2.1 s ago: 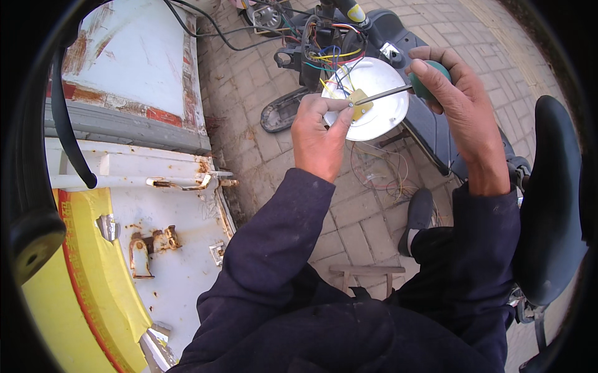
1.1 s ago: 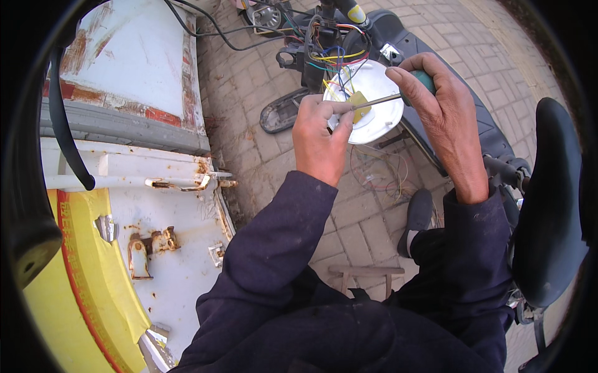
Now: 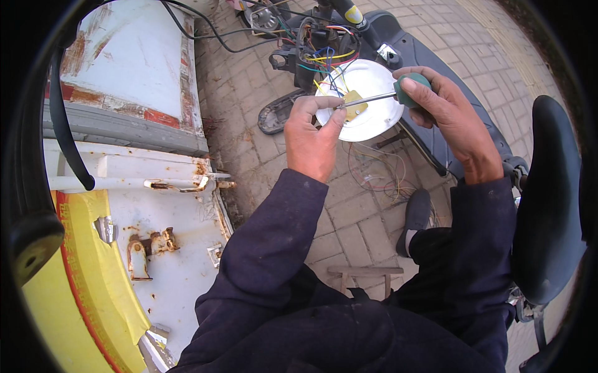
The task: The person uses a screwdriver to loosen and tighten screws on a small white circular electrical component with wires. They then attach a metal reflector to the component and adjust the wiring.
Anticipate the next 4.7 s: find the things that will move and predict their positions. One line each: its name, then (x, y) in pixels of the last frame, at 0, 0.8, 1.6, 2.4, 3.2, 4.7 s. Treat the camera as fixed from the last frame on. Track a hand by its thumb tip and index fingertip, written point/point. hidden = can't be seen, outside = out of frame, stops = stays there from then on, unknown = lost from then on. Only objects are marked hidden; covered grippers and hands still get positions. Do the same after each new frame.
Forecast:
green-handled screwdriver: (396, 93) (419, 76) (396, 79) (388, 83) (380, 87) (384, 85)
left hand: (341, 112)/(335, 103) (331, 110)/(313, 89) (325, 105)/(320, 97) (340, 111)/(331, 93) (346, 113)/(330, 89) (348, 113)/(337, 93)
right hand: (403, 80)/(396, 82) (432, 62)/(419, 68) (418, 57)/(396, 72) (387, 74)/(394, 64) (375, 84)/(393, 65) (390, 80)/(394, 63)

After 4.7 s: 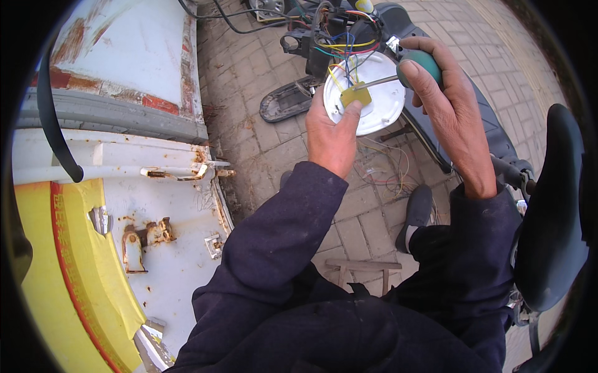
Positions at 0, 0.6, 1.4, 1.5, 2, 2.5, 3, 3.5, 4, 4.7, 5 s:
left hand: (358, 103)/(346, 82) (359, 104)/(343, 80) (361, 104)/(343, 78) (363, 106)/(345, 79) (360, 106)/(342, 81) (356, 104)/(339, 78) (352, 107)/(338, 80) (352, 108)/(339, 83) (355, 108)/(341, 83) (352, 106)/(339, 82) (350, 99)/(335, 72)
right hand: (407, 72)/(409, 55) (400, 69)/(415, 51) (410, 71)/(416, 54) (399, 79)/(410, 54) (408, 91)/(423, 63) (409, 77)/(419, 55) (419, 74)/(419, 52) (401, 80)/(414, 58) (410, 80)/(431, 69) (402, 88)/(405, 57) (393, 70)/(401, 38)

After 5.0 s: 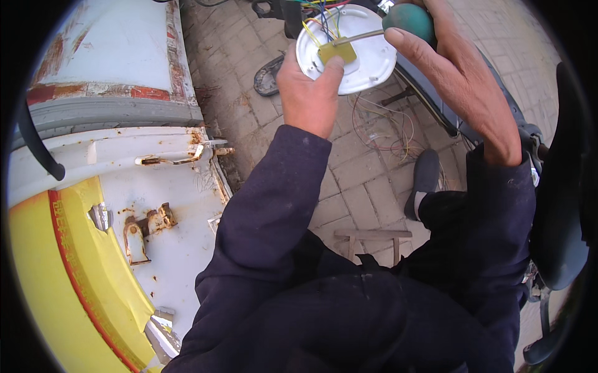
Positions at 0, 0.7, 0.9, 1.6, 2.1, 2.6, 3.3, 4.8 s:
green-handled screwdriver: (385, 31) (366, 46) (390, 35) (390, 34) (386, 39) (386, 41) (390, 43) (428, 84)
left hand: (341, 58)/(323, 33) (340, 63)/(322, 40) (340, 65)/(317, 36) (338, 62)/(322, 40) (336, 62)/(320, 35) (340, 65)/(324, 38) (337, 64)/(321, 40) (336, 63)/(334, 50)
right hand: (380, 17)/outside (372, 25)/(391, 12) (398, 25)/(419, 21) (392, 34)/(402, 7) (385, 44)/(392, 22) (397, 69)/(382, 36) (388, 55)/(398, 30) (413, 32)/(413, 58)

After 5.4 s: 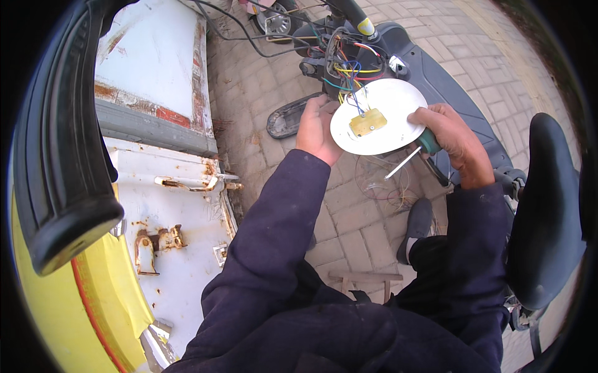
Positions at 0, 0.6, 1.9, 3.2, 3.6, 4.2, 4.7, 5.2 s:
green-handled screwdriver: (420, 146) (407, 148) (419, 84) (416, 121) (411, 138) (413, 142) (417, 137) (408, 133)
white round lamp plate with circuit board and wires: (378, 117) (370, 107) (342, 131) (348, 121) (347, 121) (349, 123) (352, 126) (353, 126)
curved chrome reflector: hidden hidden (387, 80) (388, 119) (393, 118) (395, 125) (395, 123) (389, 124)
left hand: (325, 95)/(352, 96) (344, 87)/(350, 77) (327, 115)/(336, 96) (336, 108)/(332, 87) (335, 109)/(333, 91) (335, 109)/(333, 93) (337, 110)/(332, 93) (344, 109)/(342, 92)
right hand: (411, 113)/(409, 130) (394, 116)/(395, 134) (405, 78)/(403, 76) (397, 112)/(400, 114) (402, 109)/(398, 110) (400, 113)/(396, 113) (402, 106)/(399, 106) (394, 104)/(391, 104)

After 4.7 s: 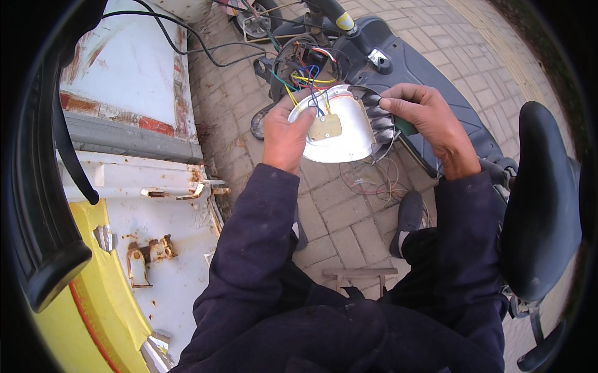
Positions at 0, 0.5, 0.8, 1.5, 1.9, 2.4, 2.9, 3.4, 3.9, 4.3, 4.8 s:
green-handled screwdriver: (400, 131) (391, 128) (396, 128) (391, 131) (394, 128) (404, 115) (395, 140) (408, 140) (395, 140) (375, 146) (378, 153)
white round lamp plate with circuit board and wires: (333, 124) (334, 125) (332, 125) (323, 122) (322, 120) (325, 122) (331, 121) (327, 120) (322, 117) (303, 117) (309, 122)
curved chrome reflector: (377, 119) (370, 120) (373, 119) (369, 115) (364, 106) (367, 111) (371, 107) (380, 117) (364, 119) (349, 127) (350, 129)
left hand: (316, 109)/(312, 92) (324, 108)/(321, 90) (316, 112)/(314, 93) (297, 111)/(297, 95) (296, 111)/(296, 94) (300, 111)/(301, 93) (306, 109)/(307, 92) (307, 108)/(303, 91) (295, 101)/(298, 93) (301, 112)/(298, 99) (312, 119)/(312, 109)
right hand: (383, 101)/(380, 101) (375, 100)/(372, 99) (381, 101)/(378, 99) (388, 124)/(383, 116) (382, 127)/(377, 119) (386, 116)/(377, 108) (384, 106)/(380, 104) (388, 111)/(384, 108) (373, 105)/(371, 110) (360, 111)/(359, 118) (356, 118)/(357, 122)

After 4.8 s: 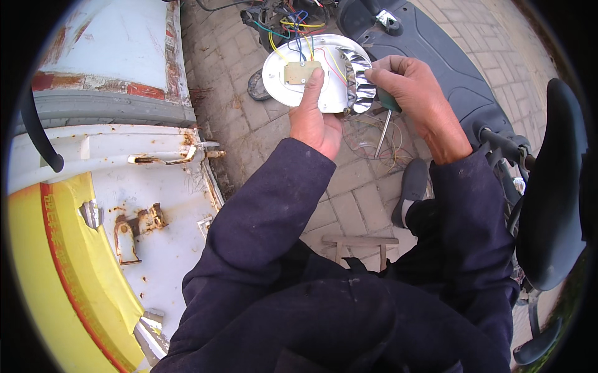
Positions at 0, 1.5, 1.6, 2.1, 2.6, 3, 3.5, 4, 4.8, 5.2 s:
green-handled screwdriver: (390, 110) (396, 115) (398, 111) (394, 127) (396, 117) (403, 102) (403, 101) (401, 103) (404, 104) (414, 105)
white round lamp plate with circuit board and wires: (313, 74) (312, 70) (313, 71) (315, 68) (316, 68) (323, 68) (329, 68) (332, 70) (335, 70) (337, 72)
curved chrome reflector: (359, 82) (366, 79) (369, 75) (354, 98) (363, 82) (371, 64) (371, 66) (369, 70) stops
left hand: (317, 69)/(316, 61) (325, 70)/(324, 63) (324, 68)/(323, 62) (324, 68)/(330, 65) (335, 75)/(326, 66) (329, 65)/(327, 63) (330, 66)/(340, 66) (334, 67)/(349, 71) (343, 68)/(359, 73) (343, 71)/(360, 72)
right hand: (366, 70)/(367, 75) (377, 70)/(378, 75) (381, 65)/(381, 71) (368, 92)/(372, 97) (374, 77)/(375, 82) (386, 57)/(382, 61) (384, 55)/(381, 59) (381, 55)/(379, 58) (384, 60)/(382, 63) (384, 65)/(390, 72)

